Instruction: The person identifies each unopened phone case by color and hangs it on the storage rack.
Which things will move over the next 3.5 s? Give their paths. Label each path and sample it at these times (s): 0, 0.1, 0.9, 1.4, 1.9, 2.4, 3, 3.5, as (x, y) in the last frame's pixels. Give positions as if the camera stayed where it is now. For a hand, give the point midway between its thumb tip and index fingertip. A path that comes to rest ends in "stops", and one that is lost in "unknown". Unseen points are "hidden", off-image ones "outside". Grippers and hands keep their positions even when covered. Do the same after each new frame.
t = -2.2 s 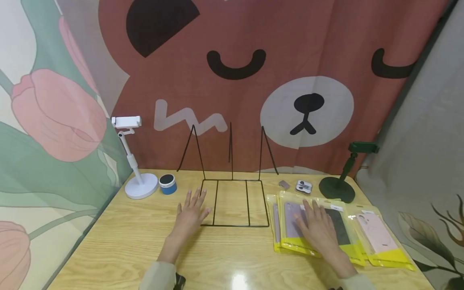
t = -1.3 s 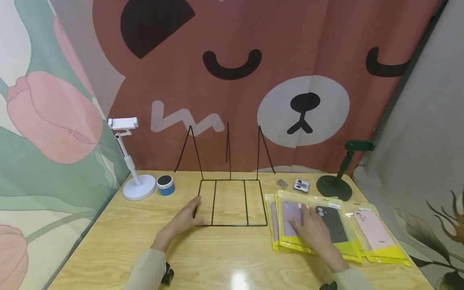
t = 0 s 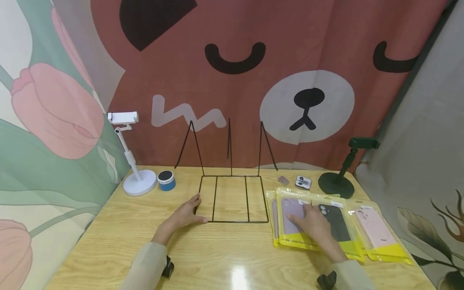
purple phone case in yellow pouch: (294, 216) (294, 216) (296, 216) (298, 217) (300, 216) (290, 209) (270, 207) (245, 208)
right hand: (298, 212) (298, 212) (305, 211) (308, 209) (315, 204) (306, 197) (280, 201) (255, 201)

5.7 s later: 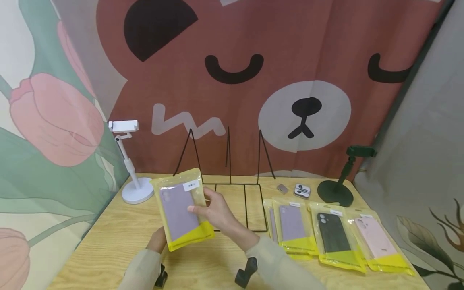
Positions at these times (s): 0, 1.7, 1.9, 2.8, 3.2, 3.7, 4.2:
purple phone case in yellow pouch: (181, 209) (184, 199) (184, 194) (190, 169) (189, 165) (193, 160) (193, 160)
right hand: (191, 200) (193, 191) (194, 187) (198, 168) (198, 164) (208, 173) (234, 191)

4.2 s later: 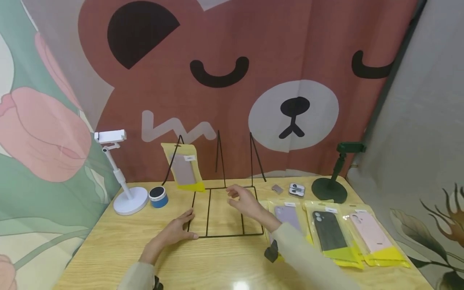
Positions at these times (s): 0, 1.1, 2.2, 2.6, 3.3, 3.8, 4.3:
purple phone case in yellow pouch: (288, 220) (287, 224) (288, 223) (288, 222) (289, 221) (284, 221) (273, 217)
right hand: (227, 195) (291, 217) (294, 215) (293, 214) (302, 214) (294, 218) (283, 213)

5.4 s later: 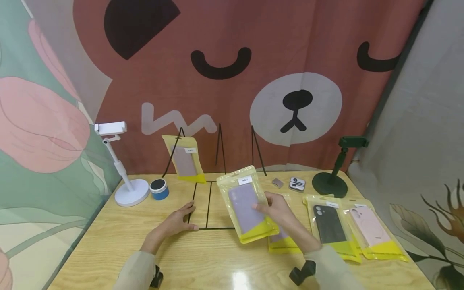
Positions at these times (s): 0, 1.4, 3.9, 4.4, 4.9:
purple phone case in yellow pouch: (246, 205) (225, 195) (181, 199) (182, 190) (183, 181)
right hand: (256, 202) (237, 194) (192, 195) (192, 189) (192, 180)

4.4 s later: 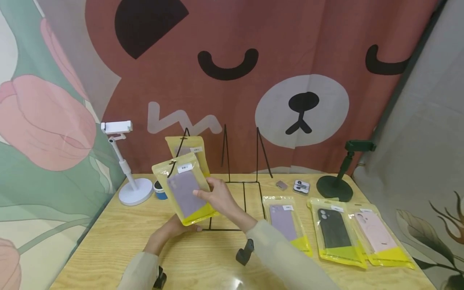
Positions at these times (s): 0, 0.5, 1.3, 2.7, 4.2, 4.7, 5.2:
purple phone case in yellow pouch: (186, 190) (188, 181) (187, 175) (187, 169) stops
right hand: (196, 189) (196, 181) (196, 175) (241, 198) (289, 219) (289, 218) (293, 217)

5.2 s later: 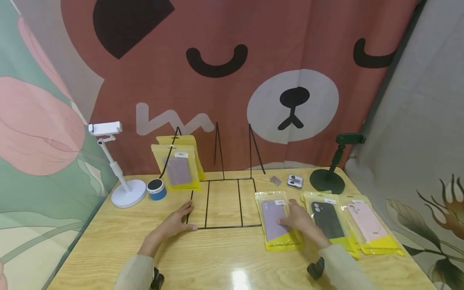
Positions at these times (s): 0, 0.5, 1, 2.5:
purple phone case in yellow pouch: (276, 220) (276, 219) (280, 219) (254, 213)
right hand: (287, 212) (288, 216) (293, 218) (263, 205)

